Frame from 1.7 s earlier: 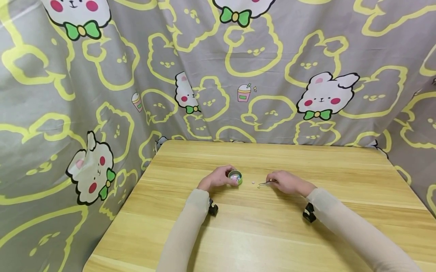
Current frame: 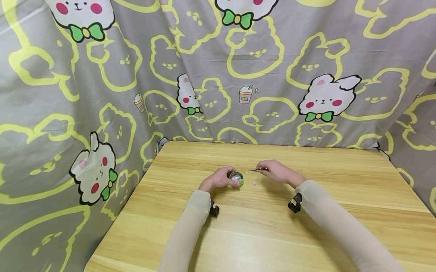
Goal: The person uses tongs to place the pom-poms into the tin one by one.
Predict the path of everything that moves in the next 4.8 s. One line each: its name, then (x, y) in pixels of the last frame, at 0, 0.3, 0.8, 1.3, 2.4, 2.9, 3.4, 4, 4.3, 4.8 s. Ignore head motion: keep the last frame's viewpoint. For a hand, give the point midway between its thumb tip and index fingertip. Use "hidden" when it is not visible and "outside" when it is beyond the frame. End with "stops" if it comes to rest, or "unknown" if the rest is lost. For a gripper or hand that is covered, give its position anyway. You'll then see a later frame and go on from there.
metal tongs: (257, 170) (254, 171) (249, 172) (247, 172) (265, 173) (264, 179) stops
right hand: (259, 172) (256, 172) (251, 174) (248, 173) (266, 175) (267, 180) (265, 182) (264, 183) (265, 182) (266, 179)

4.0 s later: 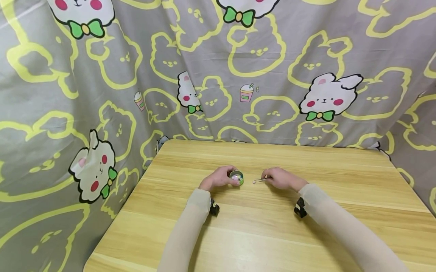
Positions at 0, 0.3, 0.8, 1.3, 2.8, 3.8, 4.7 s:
metal tongs: (262, 179) (263, 179) (264, 177) (264, 174) (252, 168) (248, 171) (249, 171)
tiny pink pom-pom: (254, 181) (254, 182) (255, 179) (255, 175) (242, 170) (238, 174) hidden
right hand: (264, 182) (265, 181) (267, 179) (267, 175) (254, 170) (249, 173) (250, 173)

